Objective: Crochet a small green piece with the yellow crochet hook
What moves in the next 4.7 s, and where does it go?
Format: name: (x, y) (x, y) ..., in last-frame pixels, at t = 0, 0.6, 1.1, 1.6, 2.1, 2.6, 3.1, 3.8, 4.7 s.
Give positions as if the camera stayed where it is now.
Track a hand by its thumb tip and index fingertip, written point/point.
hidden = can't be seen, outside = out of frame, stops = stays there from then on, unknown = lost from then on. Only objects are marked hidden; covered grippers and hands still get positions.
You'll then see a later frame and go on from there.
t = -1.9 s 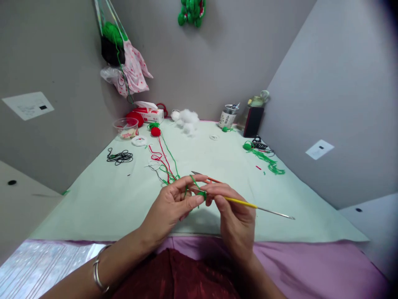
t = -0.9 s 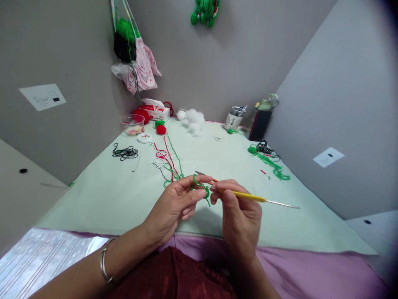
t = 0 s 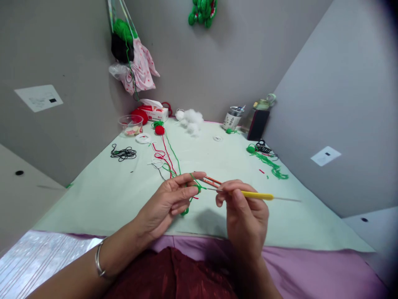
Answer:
yellow crochet hook: (251, 195) (242, 195) (246, 194) (256, 202) (249, 221) (248, 199) (253, 196) (253, 211) (258, 202)
small green crochet piece: (198, 189) (208, 193) (206, 194) (204, 194) (203, 195) (207, 194) (204, 192) (204, 195) (203, 186)
left hand: (205, 188)/(208, 177) (212, 192)/(213, 179) (210, 193)/(211, 179) (208, 194)/(211, 181) (203, 196)/(211, 180) (213, 194)/(213, 175) (209, 189)/(211, 179) (208, 193)/(209, 182) (208, 187)/(210, 180)
right hand: (234, 189)/(223, 191) (221, 188)/(213, 188) (226, 188)/(217, 188) (230, 196)/(217, 196) (219, 204)/(208, 201) (226, 191)/(216, 193) (230, 189)/(219, 191) (224, 201)/(212, 198) (228, 191)/(219, 189)

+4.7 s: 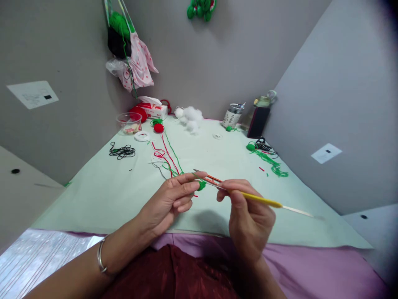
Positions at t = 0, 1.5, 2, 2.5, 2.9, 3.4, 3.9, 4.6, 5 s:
yellow crochet hook: (257, 199) (246, 205) (243, 198) (255, 201) (254, 212) (239, 211) (247, 187) (220, 228) (246, 207)
small green crochet piece: (201, 184) (205, 191) (206, 193) (203, 194) (202, 190) (204, 191) (207, 194) (202, 191) (205, 193)
left hand: (207, 185)/(209, 178) (214, 192)/(211, 175) (210, 190)/(212, 178) (206, 192)/(208, 179) (209, 189)/(211, 178) (210, 187)/(213, 180) (211, 192)/(213, 181) (212, 191)/(210, 173) (213, 194)/(212, 177)
right hand: (227, 189)/(218, 187) (217, 193)/(208, 190) (222, 190)/(212, 190) (229, 194)/(217, 194) (222, 196)/(212, 192) (216, 194)/(209, 189) (233, 185)/(218, 188) (207, 202)/(197, 193) (218, 194)/(209, 190)

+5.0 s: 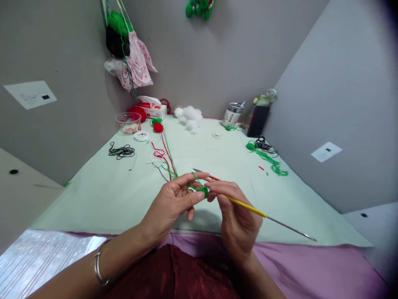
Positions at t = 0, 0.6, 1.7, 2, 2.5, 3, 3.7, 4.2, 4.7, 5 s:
yellow crochet hook: (245, 206) (246, 198) (243, 196) (247, 193) (256, 206) (225, 231) (239, 218) (242, 190) (246, 198) (247, 187)
left hand: (212, 194)/(211, 176) (212, 193)/(214, 179) (211, 194)/(214, 176) (208, 191)/(211, 180) (210, 193)/(210, 184) (212, 193)/(213, 175) (209, 187)/(211, 177) (205, 185)/(206, 178) (210, 192)/(211, 177) (207, 190)/(211, 176)
right hand: (218, 193)/(208, 189) (220, 189)/(212, 188) (220, 190)/(211, 190) (229, 188)/(218, 190) (228, 198)/(215, 200) (210, 201)/(201, 193) (213, 197)/(207, 191) (224, 185)/(216, 186) (221, 189)/(213, 187) (234, 185)/(221, 189)

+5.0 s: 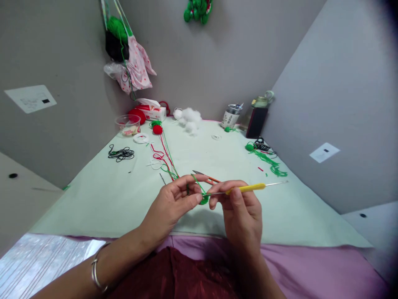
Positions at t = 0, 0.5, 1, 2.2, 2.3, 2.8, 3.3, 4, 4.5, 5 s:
yellow crochet hook: (246, 189) (256, 214) (239, 230) (245, 197) (247, 194) (254, 203) (225, 235) (220, 228) (247, 194) (251, 218)
small green crochet piece: (204, 199) (203, 195) (203, 194) (205, 194) (205, 194) (203, 196) (204, 193) (200, 191) (206, 196) (203, 195)
right hand: (233, 187)/(220, 191) (228, 203)/(216, 200) (211, 206)/(201, 198) (220, 190)/(212, 189) (225, 189)/(215, 189) (227, 197)/(215, 194) (208, 205)/(199, 197) (206, 201)/(201, 193) (226, 188)/(216, 189) (221, 205)/(209, 200)

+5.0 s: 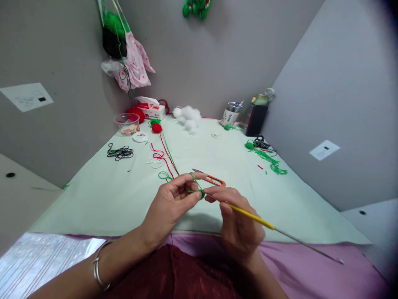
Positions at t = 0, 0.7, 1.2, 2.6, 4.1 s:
yellow crochet hook: (250, 216) (241, 202) (241, 198) (257, 204) (262, 204)
right hand: (220, 203)/(208, 198) (214, 194)/(205, 188) (219, 189)/(208, 189) (231, 196)/(219, 195) (237, 196)/(225, 198)

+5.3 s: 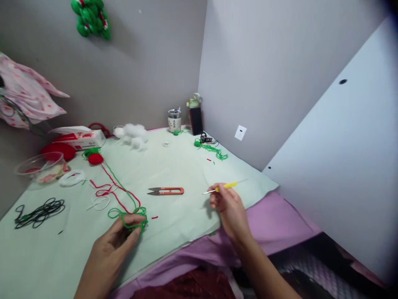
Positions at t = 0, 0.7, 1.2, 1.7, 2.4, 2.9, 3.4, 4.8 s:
yellow crochet hook: (226, 187) (264, 195) (306, 178) (254, 177) (246, 176) (301, 196) (223, 204) (174, 216)
small green crochet piece: (141, 227) (140, 227) (141, 227) (141, 233) (140, 233) (142, 234) (140, 235) (125, 236)
left hand: (144, 225)/(144, 222) (144, 225)/(145, 222) (141, 226)/(143, 217) (141, 229)/(144, 219) (142, 229)/(142, 214) (142, 230)/(142, 220) (138, 227)/(140, 214) (125, 229)/(129, 212)
right hand: (229, 182)/(221, 188) (256, 192)/(249, 203) (266, 170)/(259, 176) (243, 176)/(239, 183) (248, 173)/(244, 182) (288, 185)/(278, 190) (206, 201)/(199, 200) (157, 213)/(145, 221)

